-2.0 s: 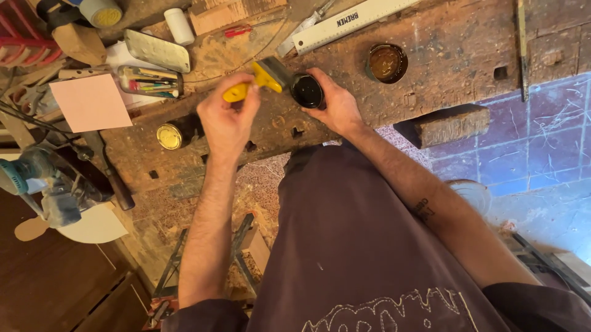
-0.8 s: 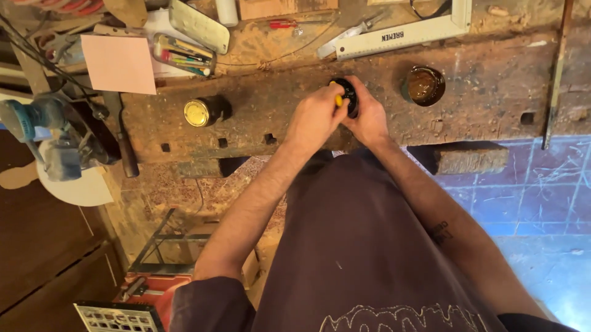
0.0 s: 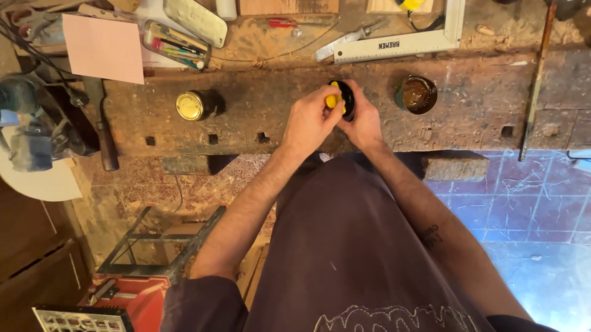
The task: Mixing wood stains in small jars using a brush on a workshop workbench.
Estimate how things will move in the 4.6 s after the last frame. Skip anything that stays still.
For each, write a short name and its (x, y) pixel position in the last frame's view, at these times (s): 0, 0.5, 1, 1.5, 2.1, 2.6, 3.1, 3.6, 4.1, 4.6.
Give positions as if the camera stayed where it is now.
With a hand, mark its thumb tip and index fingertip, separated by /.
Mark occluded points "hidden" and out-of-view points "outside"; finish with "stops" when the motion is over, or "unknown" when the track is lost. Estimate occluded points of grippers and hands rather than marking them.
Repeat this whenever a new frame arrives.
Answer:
yellow-handled paintbrush: (334, 98) (342, 96) (354, 100) (345, 100) (336, 97) (332, 95) (340, 96) (342, 95) (341, 96) (337, 96)
left hand: (341, 101)/(340, 94) (353, 99)/(347, 94) (363, 100)/(360, 97) (355, 101)/(348, 99) (340, 97)/(340, 94) (328, 91)/(330, 89) (339, 96)/(339, 92) (340, 95)/(340, 93) (340, 98)/(338, 94) (334, 99)/(332, 93)

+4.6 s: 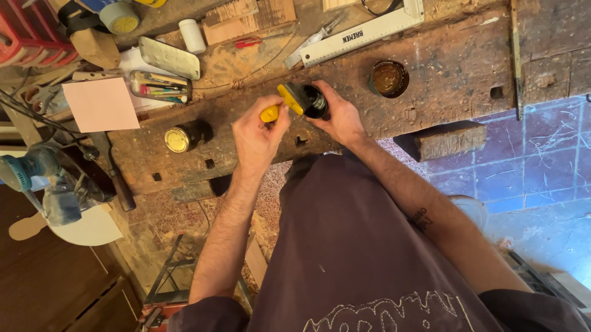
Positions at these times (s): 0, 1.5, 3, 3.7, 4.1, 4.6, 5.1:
yellow-handled paintbrush: (286, 103) (276, 91) (309, 126) (313, 126) (313, 127) (314, 129) (307, 122)
left hand: (284, 107)/(281, 102) (272, 93)/(272, 91) (312, 138)/(311, 133) (313, 138)/(313, 132) (314, 139)/(312, 132) (314, 140)/(312, 134) (307, 132)/(304, 126)
right hand: (307, 119)/(313, 81) (307, 121)/(313, 82) (315, 112)/(313, 81) (313, 111)/(316, 82) (316, 110)/(316, 81) (318, 109)/(315, 81) (313, 115)/(315, 82)

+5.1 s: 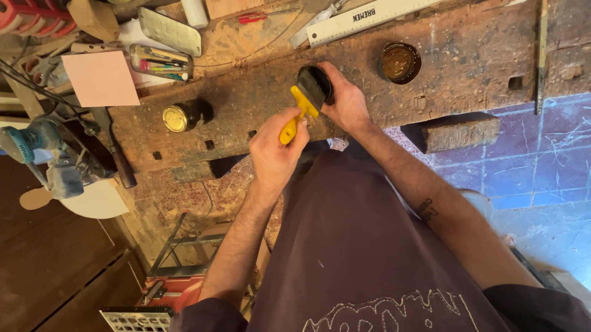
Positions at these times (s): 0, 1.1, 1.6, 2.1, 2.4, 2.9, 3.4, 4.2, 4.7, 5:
yellow-handled paintbrush: (304, 107) (298, 121) (280, 101) (285, 109) (281, 107) (265, 99) (282, 108) (258, 102) (248, 105) (267, 118)
left hand: (303, 118)/(300, 111) (287, 126)/(290, 120) (260, 110)/(263, 103) (279, 122)/(277, 117) (278, 118)/(274, 113) (263, 112)/(258, 105) (272, 122)/(269, 113) (242, 134)/(240, 112) (218, 124)/(220, 109) (254, 134)/(249, 122)
right hand: (315, 99)/(318, 63) (327, 98)/(318, 63) (319, 105)/(318, 63) (315, 107)/(318, 65) (310, 104)/(317, 65) (311, 102)/(319, 65) (317, 106)/(317, 64) (305, 106)/(314, 66) stops

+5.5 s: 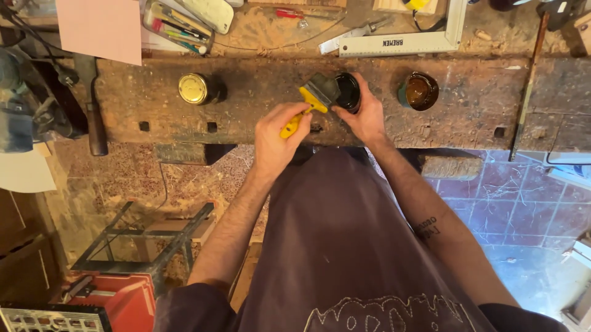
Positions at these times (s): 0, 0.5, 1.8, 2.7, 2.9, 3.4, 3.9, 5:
yellow-handled paintbrush: (310, 103) (302, 96) (250, 74) stops
small dark tin can: (346, 93) (345, 92) (376, 95) stops
glass jar of dark stain: (199, 89) (199, 89) (199, 89) (199, 89) (199, 89) (196, 96) (205, 107) (304, 102)
gold metal jar lid: (192, 89) (192, 89) (192, 89) (192, 89) (192, 89) (193, 86) (204, 97) (324, 108)
left hand: (309, 113)/(309, 106) (303, 110)/(302, 100) (252, 101)/(238, 80) (224, 121)/(210, 98) (198, 141)/(188, 123) (207, 103)/(158, 78) (222, 104)/(181, 79) (303, 118)/(287, 81)
right hand: (335, 110)/(353, 74) (334, 110)/(354, 74) (352, 107)/(382, 86) (288, 86)/(307, 57) (250, 108)/(254, 69) (319, 143)/(318, 118) (341, 140)/(348, 148) (301, 122)/(310, 81)

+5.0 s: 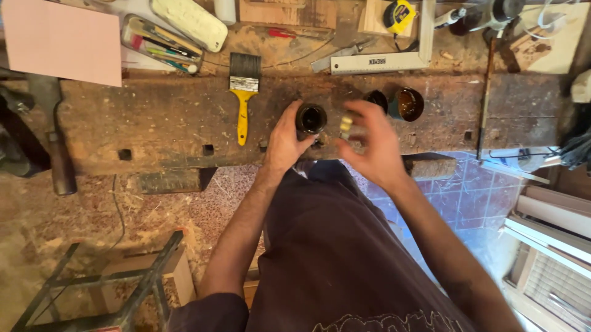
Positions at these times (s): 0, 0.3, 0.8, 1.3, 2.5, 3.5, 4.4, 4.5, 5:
small dark tin can: (375, 101) (375, 101) (375, 101) (370, 106) (298, 126) (299, 112) (307, 111) (313, 111) (336, 114)
gold metal jar lid: (347, 126) (414, 143) (412, 133) stops
left hand: (315, 136)/(300, 101) (319, 133)/(300, 97) (331, 131)/(307, 97) (323, 154)/(284, 119) (314, 148)/(310, 106) (301, 129)/(318, 91) (312, 118)/(341, 96) (316, 115)/(348, 96) (350, 110)/(372, 105)
right hand: (337, 142)/(348, 102) (416, 148)/(434, 137) (408, 144)/(434, 137) (363, 123)/(403, 86) (379, 162)/(396, 119) (400, 164)/(404, 143) (410, 163)/(414, 143) (411, 163)/(414, 143) (414, 159)/(419, 141)

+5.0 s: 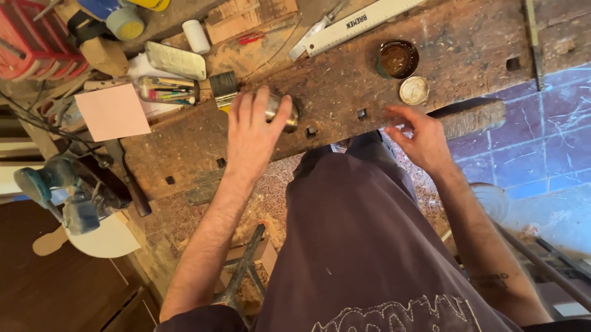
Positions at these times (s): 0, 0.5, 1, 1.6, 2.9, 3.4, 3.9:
small dark tin can: (280, 110) (253, 133) (184, 153) (188, 148) stops
glass jar of dark stain: (292, 122) (292, 122) (292, 122) (292, 122) (288, 111) stops
gold metal jar lid: (414, 90) (409, 92) (389, 106) (284, 132) (281, 111) stops
left hand: (269, 109)/(286, 97) (254, 146)/(226, 120) (196, 153)/(156, 157) (229, 173)/(200, 152) (300, 115)/(266, 103) (299, 119)/(268, 98) (264, 105)/(236, 105)
right hand: (386, 129)/(387, 108) (394, 112)/(418, 77) (363, 123)/(372, 97) (250, 144)/(256, 144) (290, 114)/(283, 89) (292, 120)/(283, 90) (286, 129)/(285, 76)

